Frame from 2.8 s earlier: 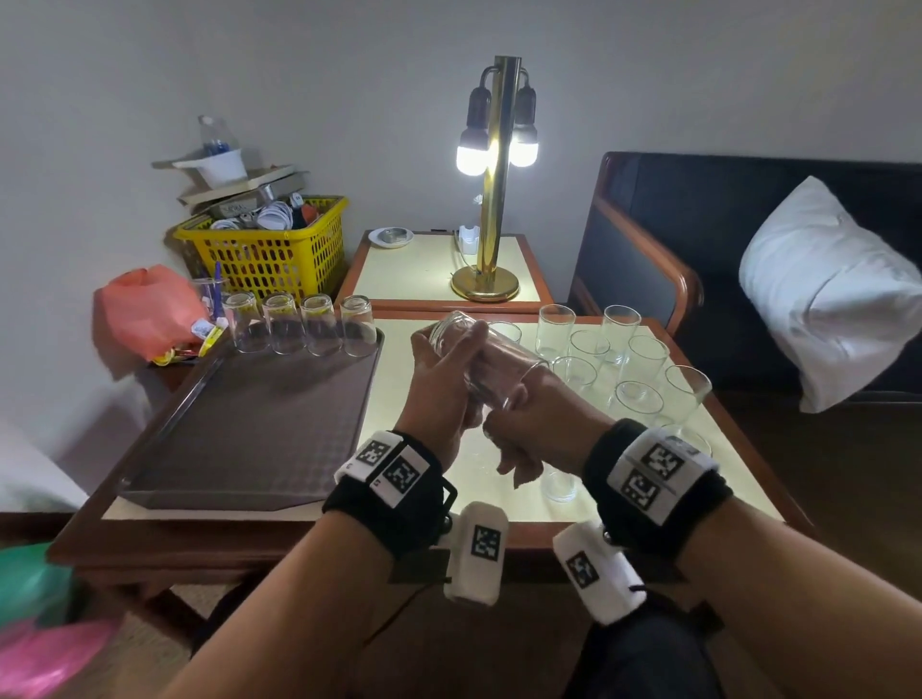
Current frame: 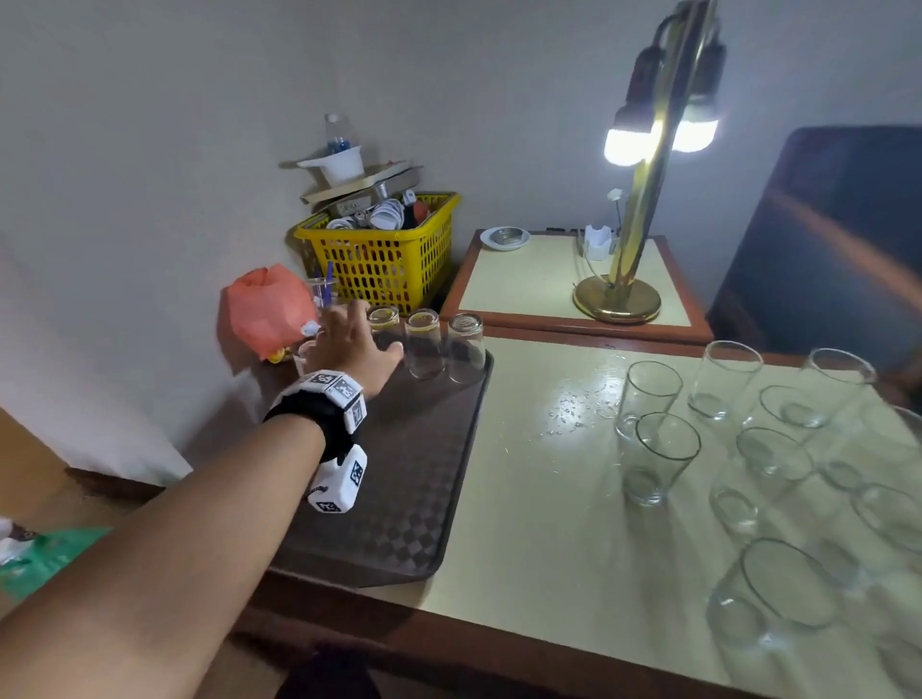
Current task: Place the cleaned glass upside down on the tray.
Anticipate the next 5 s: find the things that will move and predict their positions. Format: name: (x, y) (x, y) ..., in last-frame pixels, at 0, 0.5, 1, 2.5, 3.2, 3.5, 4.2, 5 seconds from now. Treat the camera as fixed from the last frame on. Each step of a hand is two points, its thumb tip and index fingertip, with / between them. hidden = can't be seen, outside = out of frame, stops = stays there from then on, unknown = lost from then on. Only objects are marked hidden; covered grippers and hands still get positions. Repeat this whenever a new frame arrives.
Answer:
clear drinking glass: (766, 594) (766, 594) (756, 591) (627, 479) (719, 501) (706, 491) (726, 520) (717, 505)
small pinkish wiping cloth: hidden outside outside (734, 620) (844, 571) (799, 582) (829, 569) (822, 550)

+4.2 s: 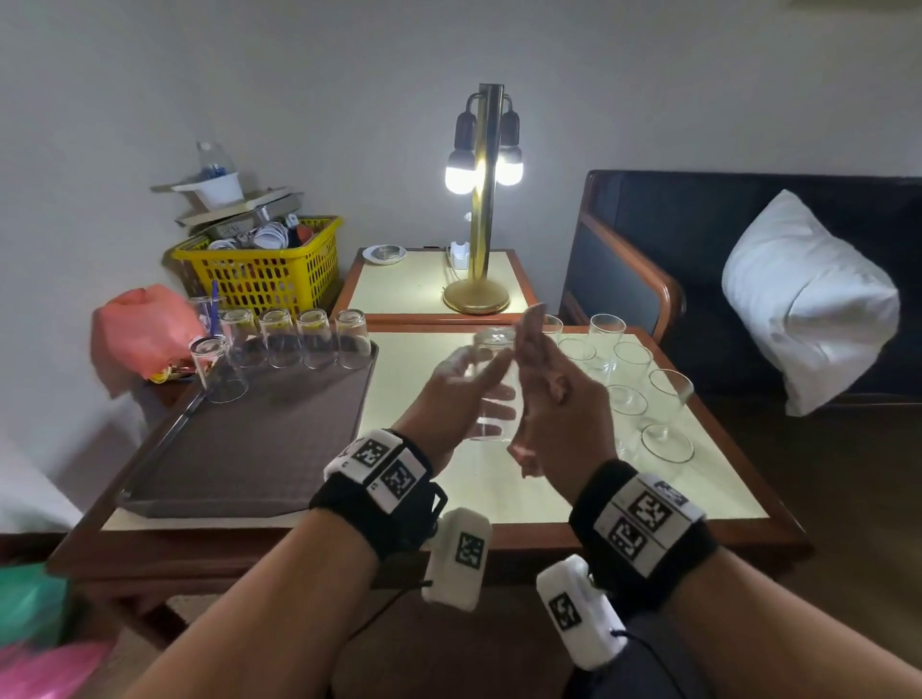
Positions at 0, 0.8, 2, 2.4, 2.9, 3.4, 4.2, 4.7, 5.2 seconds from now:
clear drinking glass: (494, 383) (491, 379) (454, 354) (492, 389) (484, 385) (472, 380) (469, 371) (453, 360) (469, 362)
small pinkish wiping cloth: (529, 386) (526, 379) (492, 384) (527, 376) (518, 390) (503, 398) (498, 393) (492, 387) (507, 380)
left hand: (496, 333)/(504, 353) (488, 333)/(500, 355) (470, 309)/(484, 337) (498, 341)/(496, 362) (479, 341)/(496, 367) (463, 328)/(490, 356) (456, 319)/(484, 343) (470, 311)/(478, 330) (477, 316)/(484, 339)
right hand: (521, 366)/(523, 328) (519, 362)/(520, 326) (497, 369)/(497, 336) (518, 352)/(517, 328) (515, 365)/(513, 338) (498, 380)/(501, 342) (494, 373)/(496, 336) (493, 373)/(496, 334) (504, 360)/(499, 326)

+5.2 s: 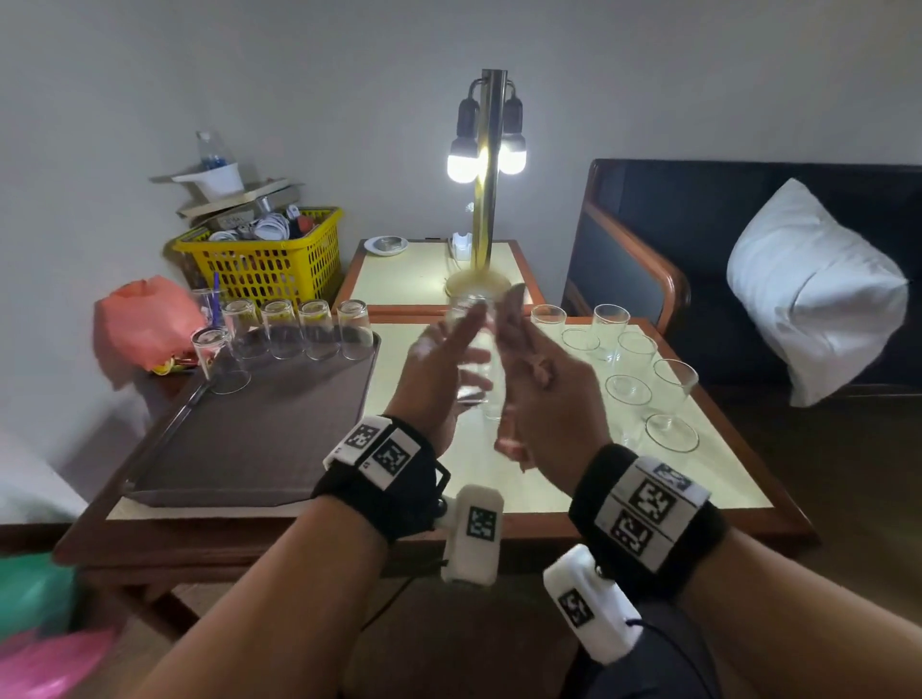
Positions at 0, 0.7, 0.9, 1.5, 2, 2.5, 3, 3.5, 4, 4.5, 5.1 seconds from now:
clear drinking glass: (473, 350) (492, 356) (465, 349) (487, 355) (476, 346) (471, 340) (460, 335) (485, 343) (508, 355) (491, 368) (476, 404)
small pinkish wiping cloth: (511, 368) (526, 346) (497, 366) (523, 356) (507, 357) (503, 366) (502, 367) (519, 369) (545, 353) (528, 354) (483, 373)
left hand: (481, 303)/(487, 327) (485, 310)/(496, 328) (457, 292)/(489, 321) (483, 301)/(494, 325) (458, 294)/(493, 322) (466, 289)/(495, 323) (473, 285)/(485, 310) (505, 293)/(501, 320) (521, 313)/(508, 330) (522, 342)/(502, 342) (508, 420)/(465, 372)
right hand: (509, 347)/(503, 314) (518, 320)/(516, 298) (497, 346)/(496, 308) (516, 324)/(514, 303) (507, 335)/(510, 299) (504, 347)/(507, 307) (504, 350)/(505, 309) (522, 336)/(520, 307) (542, 326)/(533, 304) (526, 323)/(515, 311) (505, 380)/(482, 368)

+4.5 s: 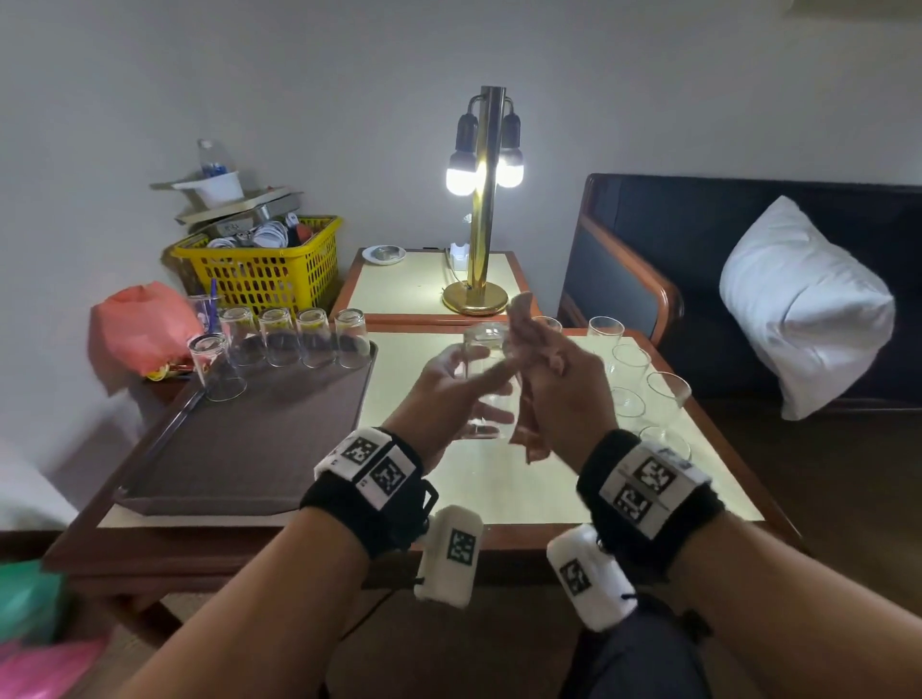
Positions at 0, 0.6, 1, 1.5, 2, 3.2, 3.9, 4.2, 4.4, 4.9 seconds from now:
clear drinking glass: (487, 380) (471, 416) (466, 419) (470, 426) (462, 420) (479, 421) (469, 422) (466, 421) (476, 420) (478, 429)
small pinkish wiping cloth: (523, 368) (478, 386) (463, 385) (465, 385) (469, 385) (482, 385) (481, 397) (478, 400) (468, 389) (473, 396)
left hand: (517, 356)/(497, 355) (503, 432)/(460, 384) (501, 428)/(455, 380) (505, 430)/(458, 386) (500, 422)/(452, 379) (515, 428)/(472, 378) (508, 428)/(464, 381) (502, 428)/(460, 384) (514, 431)/(472, 383) (510, 442)/(467, 393)
right hand: (521, 337)/(510, 325) (500, 393)/(478, 380) (487, 395)/(461, 382) (488, 391)/(459, 382) (495, 383)/(465, 375) (508, 390)/(478, 385) (506, 400)/(473, 387) (503, 402)/(473, 392) (491, 402)/(467, 392) (491, 408)/(469, 397)

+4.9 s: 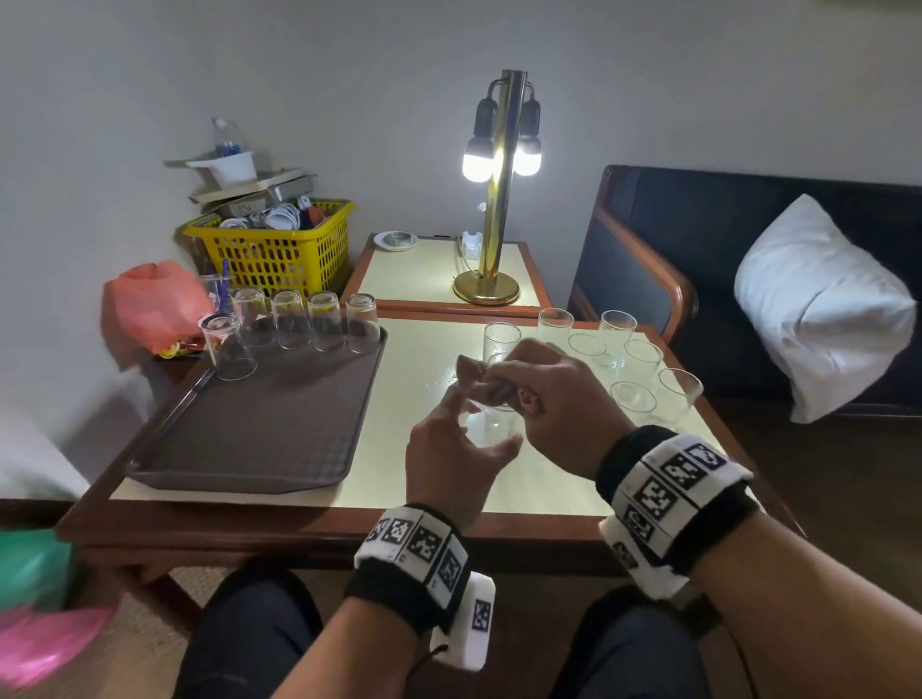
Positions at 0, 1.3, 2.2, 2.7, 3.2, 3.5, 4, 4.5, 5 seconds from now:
clear drinking glass: (490, 417) (436, 405) (493, 386) (489, 388) (483, 366) (462, 359) (475, 372) (467, 369) (467, 365)
small pinkish wiping cloth: (487, 383) (458, 427) (514, 413) (514, 418) (506, 399) (472, 397) (483, 404) (480, 397) (482, 391)
left hand: (522, 431)/(480, 380) (424, 366)/(428, 384) (495, 355)/(468, 351) (490, 349)/(463, 351) (477, 332)/(452, 328) (469, 320)/(433, 329) (487, 339)/(452, 328) (474, 335)/(445, 338) (477, 330)/(445, 328)
right hand: (505, 395)/(483, 384) (469, 455)/(448, 391) (492, 451)/(464, 388) (490, 458)/(459, 394) (469, 438)/(444, 386) (465, 420)/(421, 362) (479, 432)/(435, 366) (472, 429)/(431, 366) (468, 431)/(430, 364)

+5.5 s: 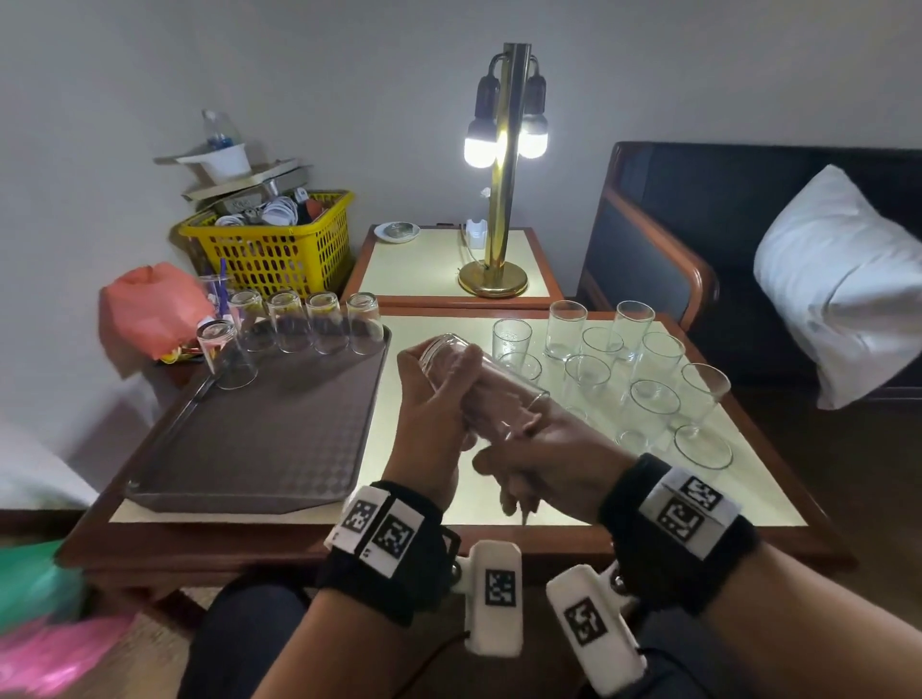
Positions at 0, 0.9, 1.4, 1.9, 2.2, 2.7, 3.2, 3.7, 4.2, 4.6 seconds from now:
clear drinking glass: (483, 386) (486, 378) (496, 373) (498, 372) (494, 373) (495, 370) (499, 367) (497, 377) (495, 372) (497, 383)
small pinkish wiping cloth: (503, 415) (510, 408) (519, 403) (518, 402) (508, 405) (514, 401) (513, 399) (510, 407) (511, 404) (505, 415)
left hand: (484, 352)/(456, 347) (485, 351)/(458, 337) (500, 344)/(466, 328) (502, 340)/(468, 327) (509, 339)/(470, 330) (503, 332)/(471, 328) (516, 330)/(474, 322) (514, 340)/(473, 338) (506, 340)/(470, 334) (511, 347)/(474, 348)
right hand: (476, 462)/(447, 393) (484, 453)/(463, 411) (495, 446)/(467, 396) (500, 443)/(478, 408) (494, 446)/(452, 381) (495, 440)/(455, 372) (499, 439)/(457, 368) (497, 450)/(455, 377) (495, 445)/(461, 367) (503, 441)/(451, 383)

